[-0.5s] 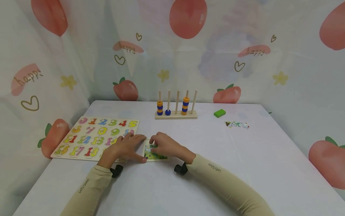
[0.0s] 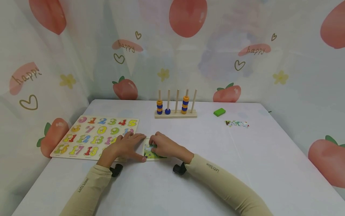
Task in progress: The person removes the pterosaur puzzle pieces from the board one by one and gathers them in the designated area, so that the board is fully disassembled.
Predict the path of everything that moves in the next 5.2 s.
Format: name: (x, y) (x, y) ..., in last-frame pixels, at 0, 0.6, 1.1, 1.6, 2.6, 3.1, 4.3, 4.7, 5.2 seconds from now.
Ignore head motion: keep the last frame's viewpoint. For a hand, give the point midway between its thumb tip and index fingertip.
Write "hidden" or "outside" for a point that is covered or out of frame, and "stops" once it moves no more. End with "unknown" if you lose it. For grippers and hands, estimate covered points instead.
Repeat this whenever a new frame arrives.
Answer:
pale blue jigsaw piece: (148, 148) (148, 148) (149, 146) (154, 143) (174, 138) (186, 134) (215, 126) (224, 125) (230, 127)
right hand: (157, 147) (157, 146) (158, 143) (163, 139) (183, 134) (194, 130) (223, 123) (233, 122) (239, 125)

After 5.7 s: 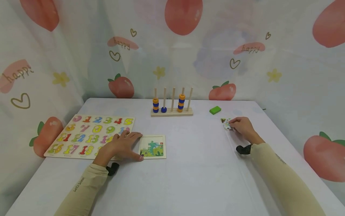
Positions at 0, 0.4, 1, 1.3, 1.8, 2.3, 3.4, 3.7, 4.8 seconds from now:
right hand: (236, 124) (236, 125) (237, 124) (236, 121) (225, 118) (213, 120) (187, 130) (180, 132) (161, 139)

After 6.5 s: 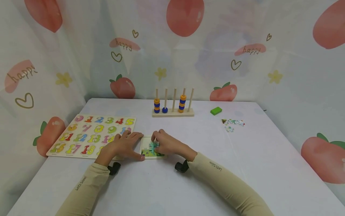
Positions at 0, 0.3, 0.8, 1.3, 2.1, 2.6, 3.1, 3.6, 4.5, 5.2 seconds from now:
teal jigsaw piece: (154, 146) (154, 146) (155, 145) (164, 144) (181, 140) (193, 136) (205, 131) (216, 129) (231, 126) (239, 128)
right hand: (160, 146) (159, 145) (163, 141) (173, 139) (189, 134) (200, 131) (212, 126) (223, 123) (238, 120) (247, 124)

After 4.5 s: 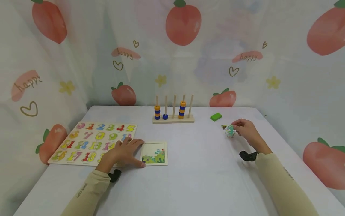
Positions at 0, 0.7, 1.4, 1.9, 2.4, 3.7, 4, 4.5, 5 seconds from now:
teal jigsaw piece: (230, 130) (239, 133) (239, 134) stops
right hand: (238, 124) (247, 129) (247, 130) (246, 125) (230, 125) (189, 139) (182, 143) (168, 150) (165, 154)

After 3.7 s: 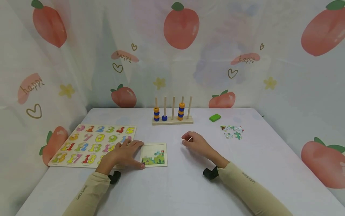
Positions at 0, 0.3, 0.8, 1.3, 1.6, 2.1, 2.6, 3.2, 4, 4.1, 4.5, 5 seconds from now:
blue and green jigsaw piece with red spot: (160, 154) (160, 154) (160, 154) (160, 154) (158, 154) (158, 154) (159, 153) (165, 151) (181, 145) (184, 145) (192, 144) (204, 142)
right hand: (188, 140) (181, 143) (168, 150) (165, 155) (164, 155) (165, 154) (166, 151) (173, 148) (188, 141) (190, 141) (200, 141) (212, 138)

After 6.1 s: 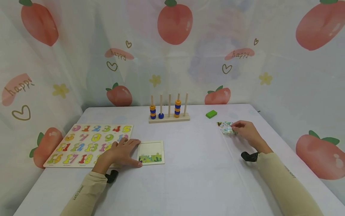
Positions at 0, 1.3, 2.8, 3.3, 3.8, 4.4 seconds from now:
blue and green jigsaw piece with red spot: (229, 130) (242, 129) hidden (242, 131) stops
right hand: (237, 127) (249, 126) (238, 118) (220, 120) (200, 124) (177, 134)

